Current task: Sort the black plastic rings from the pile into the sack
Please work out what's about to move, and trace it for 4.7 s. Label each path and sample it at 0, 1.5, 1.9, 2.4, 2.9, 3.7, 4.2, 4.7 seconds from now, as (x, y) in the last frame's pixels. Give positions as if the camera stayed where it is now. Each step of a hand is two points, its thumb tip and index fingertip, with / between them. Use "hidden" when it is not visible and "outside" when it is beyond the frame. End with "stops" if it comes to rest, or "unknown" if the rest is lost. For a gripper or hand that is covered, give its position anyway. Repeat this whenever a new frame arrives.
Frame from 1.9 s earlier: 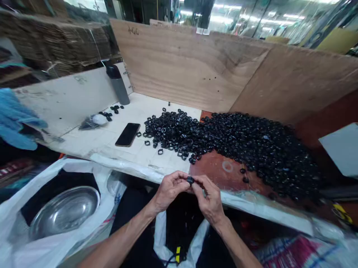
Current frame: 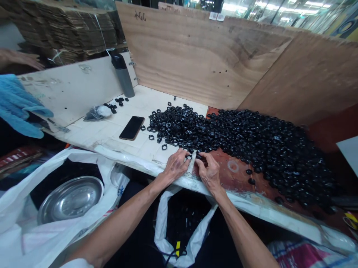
black plastic insert: (199, 156) (195, 160) (195, 163) (193, 161) stops
left hand: (188, 159)/(190, 155) (191, 163)/(193, 158) (191, 165)/(195, 161) (192, 164)/(193, 160) stops
right hand: (200, 159)/(198, 155) (198, 163)/(195, 160) (199, 161)/(196, 163) (196, 163)/(193, 161) (195, 161)/(195, 161) (195, 162)/(195, 158) (197, 157)/(197, 172) (194, 163)/(194, 162)

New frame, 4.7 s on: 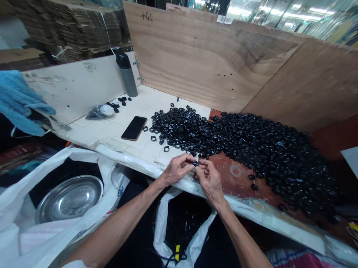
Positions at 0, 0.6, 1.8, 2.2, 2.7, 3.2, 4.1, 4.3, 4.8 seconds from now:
black plastic ring: (195, 163) (196, 165) (193, 178) (193, 180) hidden hidden hidden hidden hidden
black plastic insert: (196, 164) (197, 166) (194, 179) (194, 180) hidden hidden hidden hidden hidden
black plastic ring: hidden hidden (206, 163) (206, 163) (206, 163) (206, 163) (199, 168) (199, 168) (202, 165)
left hand: (193, 166)/(196, 161) (195, 168)/(197, 164) (191, 182)/(193, 177) (189, 183)/(193, 178) (200, 200)/(198, 198) (203, 170)/(201, 163) (196, 170)/(198, 169) (198, 171)/(200, 167) (201, 168)/(201, 164)
right hand: (197, 167)/(197, 165) (199, 165)/(196, 169) (197, 175)/(195, 184) (196, 179)/(195, 183) (244, 185)/(260, 181) (223, 156)/(234, 148) (209, 174)/(206, 167) (209, 174)/(206, 173) (207, 169)/(209, 165)

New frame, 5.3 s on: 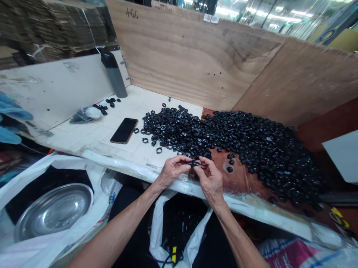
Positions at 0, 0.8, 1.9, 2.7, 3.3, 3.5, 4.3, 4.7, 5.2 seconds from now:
left hand: (191, 167)/(192, 161) (192, 170)/(194, 164) (192, 169)/(195, 165) (195, 170)/(198, 165) (193, 168)/(195, 164) (199, 172)/(203, 172) stops
right hand: (198, 166)/(198, 159) (197, 169)/(195, 166) (196, 172)/(196, 172) (201, 178)/(198, 175) (203, 175)/(201, 170) (204, 176)/(202, 173) (204, 174)/(203, 171) (205, 173)/(201, 176) (201, 179)/(201, 183)

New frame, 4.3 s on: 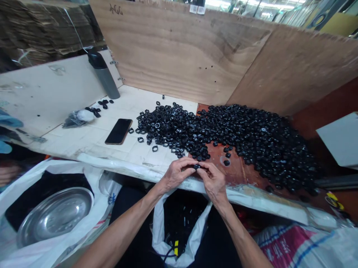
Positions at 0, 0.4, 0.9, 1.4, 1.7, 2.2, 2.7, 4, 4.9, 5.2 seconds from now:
black plastic ring: (196, 167) (195, 168) (195, 167) (195, 168) (194, 173) (191, 176) (188, 180) hidden hidden hidden
black plastic insert: (198, 167) (197, 168) (196, 168) (196, 168) (195, 173) (193, 177) (189, 180) hidden hidden hidden
left hand: (195, 169)/(199, 164) (195, 171)/(199, 165) (193, 169)/(197, 164) (194, 170)/(198, 165) (193, 175)/(197, 170) (191, 180)/(192, 175) (186, 184)/(188, 178) (182, 163)/(183, 158) (184, 168)/(188, 163) (183, 168)/(187, 162)
right hand: (200, 168)/(198, 165) (201, 167)/(197, 171) (196, 173)/(198, 177) (199, 170)/(198, 178) (198, 176)/(196, 175) (195, 180)/(193, 177) (191, 182)/(191, 182) (193, 164)/(192, 160) (190, 164)/(187, 171) (188, 167)/(186, 165)

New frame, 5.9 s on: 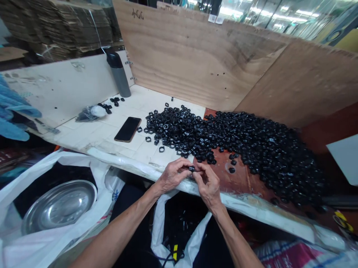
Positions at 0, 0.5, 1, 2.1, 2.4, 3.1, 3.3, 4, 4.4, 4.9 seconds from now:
black plastic ring: (191, 169) (189, 186) hidden hidden hidden hidden hidden hidden hidden hidden
black plastic insert: (193, 169) (191, 187) hidden hidden hidden hidden hidden hidden hidden hidden
black plastic insert: hidden hidden hidden (198, 170) (200, 166) (193, 163) (194, 163) (193, 165) stops
left hand: (190, 171)/(194, 166) (185, 189)/(195, 184) (183, 166)/(183, 162) (190, 164)/(188, 161) (189, 164)/(190, 158) (190, 166)/(191, 158) (191, 167)/(193, 159) (191, 167)/(192, 162) stops
right hand: (196, 172)/(195, 168) (192, 180)/(194, 193) (215, 172)/(218, 168) (199, 171)/(197, 170) (199, 169)/(199, 165) (194, 167)/(195, 161) (194, 166)/(194, 162) (194, 169)/(193, 162) (193, 170)/(193, 176) (193, 168)/(193, 167)

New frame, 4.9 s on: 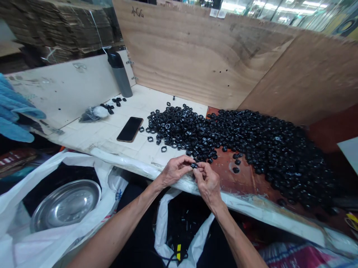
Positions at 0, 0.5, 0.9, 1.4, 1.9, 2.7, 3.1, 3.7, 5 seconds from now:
black plastic ring: (194, 165) (193, 165) (193, 166) (193, 165) (193, 166) (194, 185) (192, 199) hidden hidden
black plastic insert: (195, 166) (195, 165) (194, 166) (194, 165) (195, 166) (195, 185) (193, 200) hidden hidden
black plastic ring: hidden hidden hidden hidden hidden (187, 154) (187, 154) (188, 158) (192, 164)
left hand: (194, 168)/(195, 163) (193, 167)/(195, 163) (193, 168)/(195, 163) (193, 167)/(194, 162) (194, 169)/(195, 164) (191, 187)/(196, 181) (188, 202)/(196, 197) (189, 159)/(186, 162) (193, 169)/(192, 162)
right hand: (195, 169)/(195, 167) (197, 168)/(194, 168) (197, 167)/(196, 171) (196, 169)/(195, 174) (197, 169)/(195, 168) (198, 181)/(195, 190) (196, 186)/(196, 201) (196, 165)/(195, 161) (197, 168)/(195, 162)

